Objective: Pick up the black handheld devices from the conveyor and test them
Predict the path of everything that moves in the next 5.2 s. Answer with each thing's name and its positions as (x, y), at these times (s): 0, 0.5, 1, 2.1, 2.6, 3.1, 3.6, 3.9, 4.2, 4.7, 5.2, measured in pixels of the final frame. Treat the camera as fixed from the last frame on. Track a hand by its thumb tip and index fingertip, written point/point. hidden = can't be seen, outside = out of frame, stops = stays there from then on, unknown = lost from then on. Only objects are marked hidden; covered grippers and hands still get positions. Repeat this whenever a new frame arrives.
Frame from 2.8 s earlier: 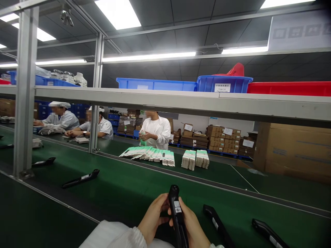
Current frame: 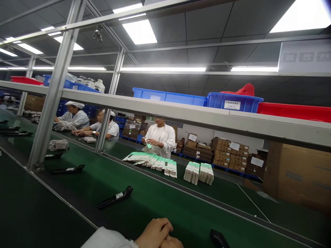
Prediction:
black handheld thermometer: (115, 198) (115, 198) (149, 205) (172, 212) (177, 206) (182, 218) (181, 219) (180, 221) (181, 226) (185, 222) (192, 228)
black handheld thermometer: (68, 169) (68, 169) (68, 169) (68, 169) (68, 169) (68, 169) (68, 169) (68, 169) (68, 169) (68, 169) (130, 204)
left hand: (169, 224)/(173, 235) (150, 210)/(150, 192) (150, 196)/(153, 203) (167, 203)/(171, 207) (176, 216)/(172, 197) (175, 210)/(178, 204) (178, 209)/(179, 206) (172, 206)/(178, 209) (168, 206)/(170, 211) (169, 213)/(171, 218) (125, 209)/(132, 199)

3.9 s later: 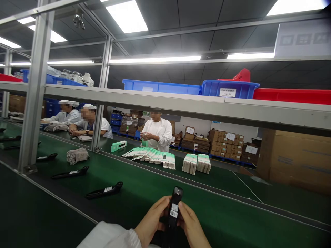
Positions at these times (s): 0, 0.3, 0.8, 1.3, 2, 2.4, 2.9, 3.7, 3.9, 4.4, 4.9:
black handheld thermometer: (173, 214) (175, 218) (182, 211) (188, 217) (238, 235) (238, 235) (238, 235) (238, 235) (238, 235) (238, 235) hidden
black handheld thermometer: (104, 191) (104, 191) (104, 191) (126, 198) (157, 203) (170, 200) (173, 214) (181, 212) (181, 213) (202, 224) (202, 224)
black handheld thermometer: (70, 173) (70, 173) (70, 173) (70, 173) (70, 173) (70, 173) (70, 173) (70, 173) (70, 173) (141, 191) (153, 200)
left hand: (170, 197)/(176, 199) (166, 197)/(169, 202) (168, 203)/(170, 208) (124, 203)/(131, 193) (159, 189)/(168, 195) (176, 206)/(172, 191) (159, 189)/(164, 197) (168, 208)/(168, 213) (147, 201)/(152, 193) (144, 193)/(146, 193) (159, 190)/(169, 193)
right hand: (179, 202)/(171, 206) (181, 200)/(171, 207) (183, 211)/(184, 213) (174, 212)/(173, 206) (178, 202)/(174, 203) (180, 196)/(171, 197) (180, 199)/(172, 203) (184, 217)/(183, 209) (181, 210)/(177, 201) (171, 216)/(167, 214) (175, 204)/(171, 207)

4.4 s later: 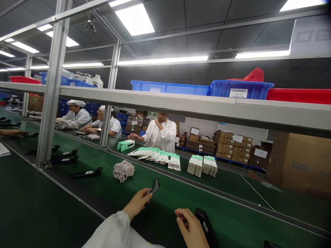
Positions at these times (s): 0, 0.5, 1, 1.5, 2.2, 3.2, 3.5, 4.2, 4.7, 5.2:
black handheld thermometer: (151, 191) hidden (189, 201) (186, 214) (188, 213) outside stops
black handheld thermometer: (86, 173) (86, 173) (86, 173) (86, 173) (86, 173) (132, 194) (149, 191) (177, 196) (183, 211) (180, 216)
left hand: (150, 192)/(152, 192) (165, 190)/(175, 194) (184, 210)/(179, 191) (160, 187)/(165, 195) (167, 198)/(169, 202) (128, 197)/(135, 191) (150, 182)/(156, 185) (180, 203)/(174, 188) (171, 193)/(178, 197) (179, 202)/(181, 197)
right hand: (177, 217)/(173, 214) (182, 205)/(177, 208) (187, 198)/(178, 196) (187, 202)/(179, 201) (189, 220)/(188, 209) (169, 235)/(163, 239) (171, 216)/(168, 222) (187, 199)/(178, 198) (188, 200)/(179, 198) (184, 203)/(178, 201)

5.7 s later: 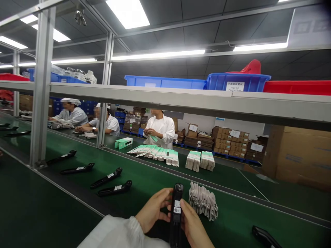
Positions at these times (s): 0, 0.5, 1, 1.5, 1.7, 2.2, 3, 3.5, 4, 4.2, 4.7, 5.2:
black handheld thermometer: (176, 214) (182, 214) (186, 203) (256, 236) stops
black handheld thermometer: (115, 189) (134, 192) (161, 201) (175, 195) (177, 206) (179, 210) (184, 203) (218, 228) stops
black handheld thermometer: (107, 178) (107, 178) (107, 178) (107, 178) (107, 178) (142, 189) (170, 190) (175, 207) (174, 209) (175, 213) (179, 207) hidden
black handheld thermometer: (78, 169) (78, 169) (78, 169) (78, 169) (78, 169) (78, 169) (78, 169) (78, 169) (132, 190) (150, 191) (166, 203) (176, 198)
left hand: (168, 188)/(175, 191) (129, 196)/(134, 190) (162, 186)/(170, 191) (179, 204)/(174, 187) (174, 195)/(175, 188) (136, 197)/(140, 187) (174, 196)/(171, 189) (167, 188)/(171, 186) (128, 195)/(132, 191) (150, 186)/(152, 191) (165, 188)/(173, 194) (180, 205)/(177, 189)
right hand: (182, 198)/(173, 200) (182, 195)/(175, 211) (187, 207)/(186, 203) (182, 192)/(173, 191) (183, 194)/(175, 192) (183, 195)/(175, 196) (181, 202)/(183, 193) (181, 195)/(175, 195) (181, 197)/(174, 199) (181, 196)/(173, 202) (177, 212)/(177, 204) (181, 192)/(173, 191)

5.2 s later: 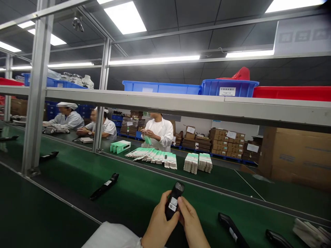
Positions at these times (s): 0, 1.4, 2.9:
black handheld thermometer: (174, 200) (172, 216) (201, 220)
black handheld thermometer: (104, 187) (137, 189) (174, 211)
left hand: (179, 209)/(175, 193) (137, 190)/(139, 188) (153, 187)/(161, 194)
right hand: (180, 195)/(172, 194) (175, 204)/(170, 204) (179, 199)/(172, 204)

